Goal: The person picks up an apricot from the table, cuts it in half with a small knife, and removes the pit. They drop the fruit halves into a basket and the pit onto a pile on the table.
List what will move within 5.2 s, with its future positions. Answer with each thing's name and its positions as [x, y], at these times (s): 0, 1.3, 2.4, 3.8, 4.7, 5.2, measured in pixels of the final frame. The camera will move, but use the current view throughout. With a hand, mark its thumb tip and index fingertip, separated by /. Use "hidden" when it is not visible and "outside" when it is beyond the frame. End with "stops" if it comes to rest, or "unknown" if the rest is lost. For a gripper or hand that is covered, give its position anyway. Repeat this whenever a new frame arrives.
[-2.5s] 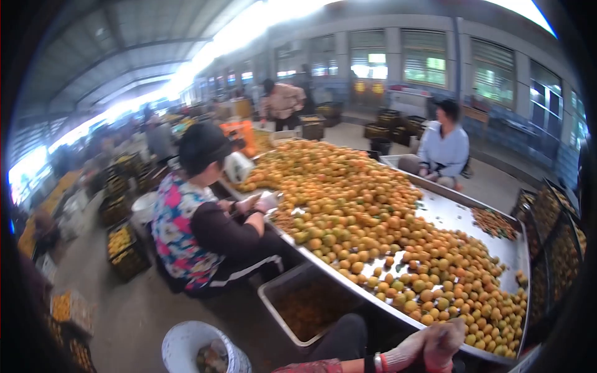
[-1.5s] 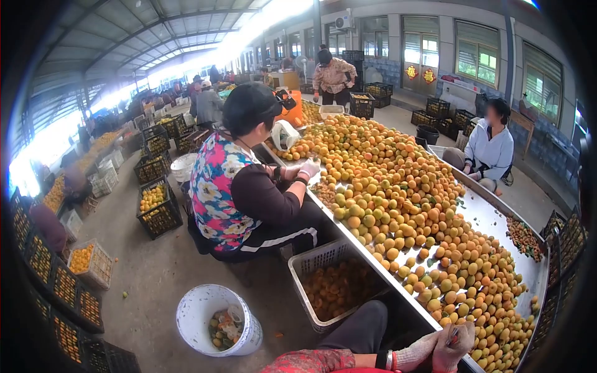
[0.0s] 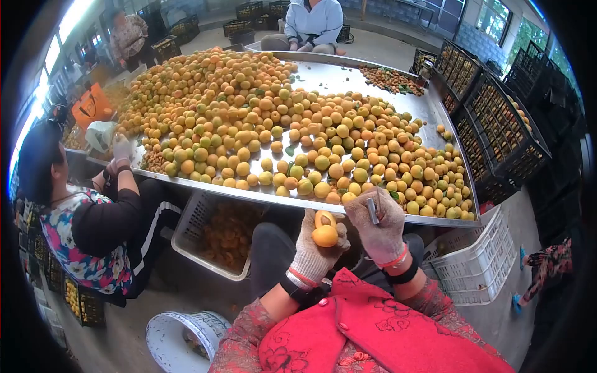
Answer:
small curved knife with red handle: [375, 207] [353, 229] [369, 215] [367, 232] [395, 216] [412, 208]
yellow-orange apricot: [325, 230] [339, 231] [351, 230] [357, 243] [349, 234] [349, 242]
left hand: [305, 211]/[332, 212] [320, 216]/[337, 218] [342, 221]/[350, 229] [365, 252]/[363, 248] [357, 244]/[353, 222] [359, 249]/[353, 233]
right hand: [346, 212]/[352, 208] [346, 237]/[353, 227] [357, 225]/[355, 223] [359, 241]/[362, 234] [387, 210]/[378, 209] [391, 203]/[396, 187]

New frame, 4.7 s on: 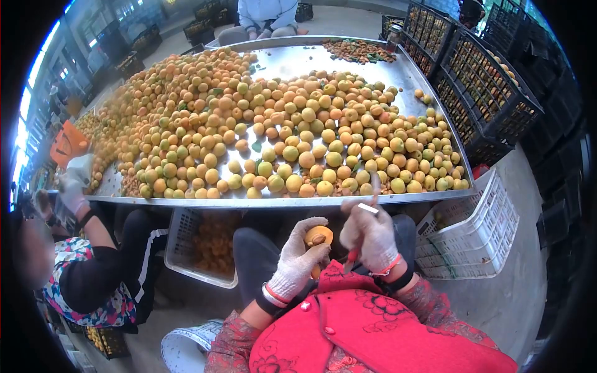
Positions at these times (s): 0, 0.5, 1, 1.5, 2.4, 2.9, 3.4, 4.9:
small curved knife with red handle: [368, 213] [381, 208] [384, 203] [381, 206] [344, 229] [379, 219] [358, 226] [334, 105]
yellow-orange apricot: [319, 239] [321, 246] [333, 253] [340, 253] [332, 240] [356, 230] [342, 238] hidden
left hand: [328, 249]/[322, 223] [333, 252]/[325, 234] [348, 260]/[339, 239] [350, 263]/[345, 242] [332, 235]/[339, 226] [333, 245]/[335, 229] [332, 242]/[336, 243] [245, 191]/[247, 186]
right hand: [356, 208]/[347, 207] [355, 206]/[359, 185] [370, 192]/[365, 190] [368, 194]/[371, 206] [333, 252]/[332, 234] [360, 229]/[359, 218] [345, 237]/[346, 224] [340, 114]/[343, 106]

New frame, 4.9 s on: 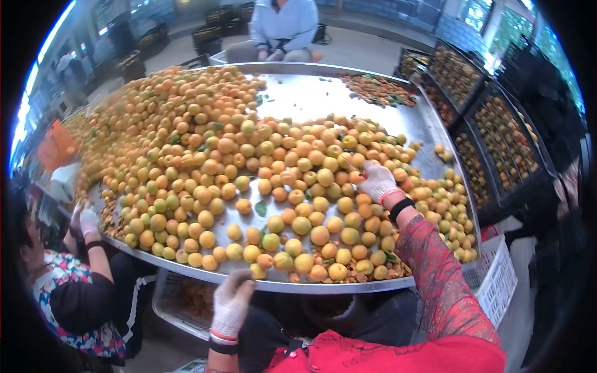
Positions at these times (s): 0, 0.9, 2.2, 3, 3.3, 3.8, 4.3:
small curved knife with red handle: [357, 170] [311, 303] [353, 341] [347, 351] [344, 345] [365, 346] [350, 353]
orange apricot with red blush: hidden [293, 303] [327, 350] [338, 362] [335, 362] [328, 351] [337, 356]
left hand: [250, 284]/[253, 276] [289, 308]/[305, 288] [340, 363]/[333, 335] [341, 370]/[343, 348] [345, 368]/[342, 350] [329, 363]/[336, 332] [342, 371]/[340, 334]
right hand: [362, 182]/[367, 172] [298, 312]/[293, 301] [353, 352]/[346, 352] [347, 366]/[350, 360] [339, 365]/[338, 359] [375, 346]/[357, 367] [347, 366]/[355, 359]

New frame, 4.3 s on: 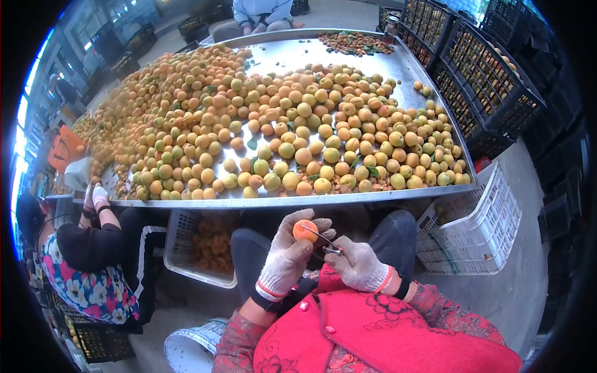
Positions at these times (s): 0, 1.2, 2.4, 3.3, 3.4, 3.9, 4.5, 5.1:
small curved knife with red handle: [326, 242] [322, 237] [326, 234] [329, 230] [329, 230] hidden hidden hidden
orange apricot with red blush: [305, 231] [307, 225] [314, 222] [320, 218] [320, 218] [319, 219] [294, 219] [292, 224]
left hand: [309, 243]/[310, 212] [310, 230]/[311, 210] [292, 212]/[326, 211] [303, 213]/[331, 210] [300, 211]/[332, 212] [307, 208]/[325, 213] [296, 214]/[303, 211] [302, 224]/[305, 215]
right hand: [326, 258]/[334, 252] [316, 253]/[328, 248] [319, 246]/[326, 237] [319, 244]/[326, 238] [319, 243]/[326, 236] [322, 239]/[323, 237] [314, 238]/[305, 240] [302, 227]/[299, 229]

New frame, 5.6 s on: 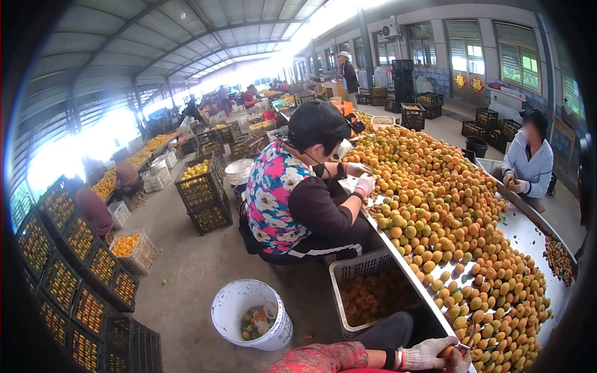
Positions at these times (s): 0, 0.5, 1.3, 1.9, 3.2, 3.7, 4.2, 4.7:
small curved knife with red handle: [464, 347] [458, 345] [458, 342] [455, 342] [450, 345] [455, 344] stops
orange apricot with red blush: [448, 352] [443, 352] [443, 350] [440, 349] [431, 356] [435, 353] [436, 349] [432, 353]
left hand: [448, 366]/[459, 348] [437, 364]/[452, 349] [441, 348]/[440, 347] [441, 344]/[439, 357] [428, 363]/[431, 358] [432, 364]/[435, 360] [433, 362]/[435, 353] [428, 359]/[431, 354]
right hand: [453, 348]/[451, 347] [446, 350]/[442, 350] [446, 348]/[445, 343] [439, 349]/[439, 346] [437, 353]/[434, 350] [442, 350]/[438, 349] [443, 348]/[439, 346] [430, 355]/[432, 354]

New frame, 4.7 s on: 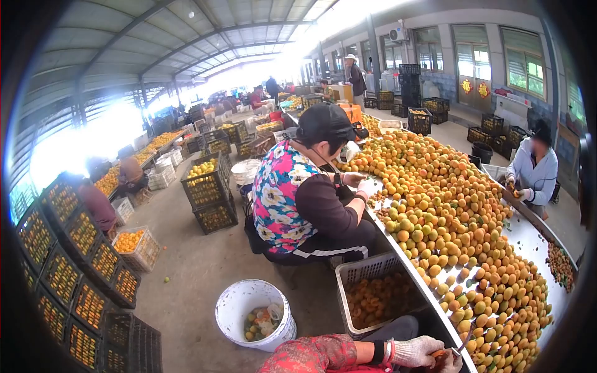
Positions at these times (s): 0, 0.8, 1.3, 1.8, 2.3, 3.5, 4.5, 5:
small curved knife with red handle: [462, 347] [488, 345] [488, 349] [489, 345] [486, 348] hidden [453, 359] [510, 317]
orange apricot with red blush: [438, 355] [439, 353] [438, 355] [442, 359] [441, 360] hidden [382, 293] hidden
left hand: [434, 361]/[438, 356] [443, 358]/[450, 351] [445, 359]/[449, 352] [448, 363]/[454, 352] [444, 357]/[452, 354] [450, 352]/[451, 354] [380, 279]/[379, 272] [440, 291]/[443, 291]
right hand: [437, 357]/[438, 356] [486, 336]/[479, 337] [480, 342]/[479, 340] [487, 341]/[477, 348] [488, 340]/[480, 352] [455, 341]/[448, 349] [438, 369]/[438, 369] [504, 320]/[509, 318]

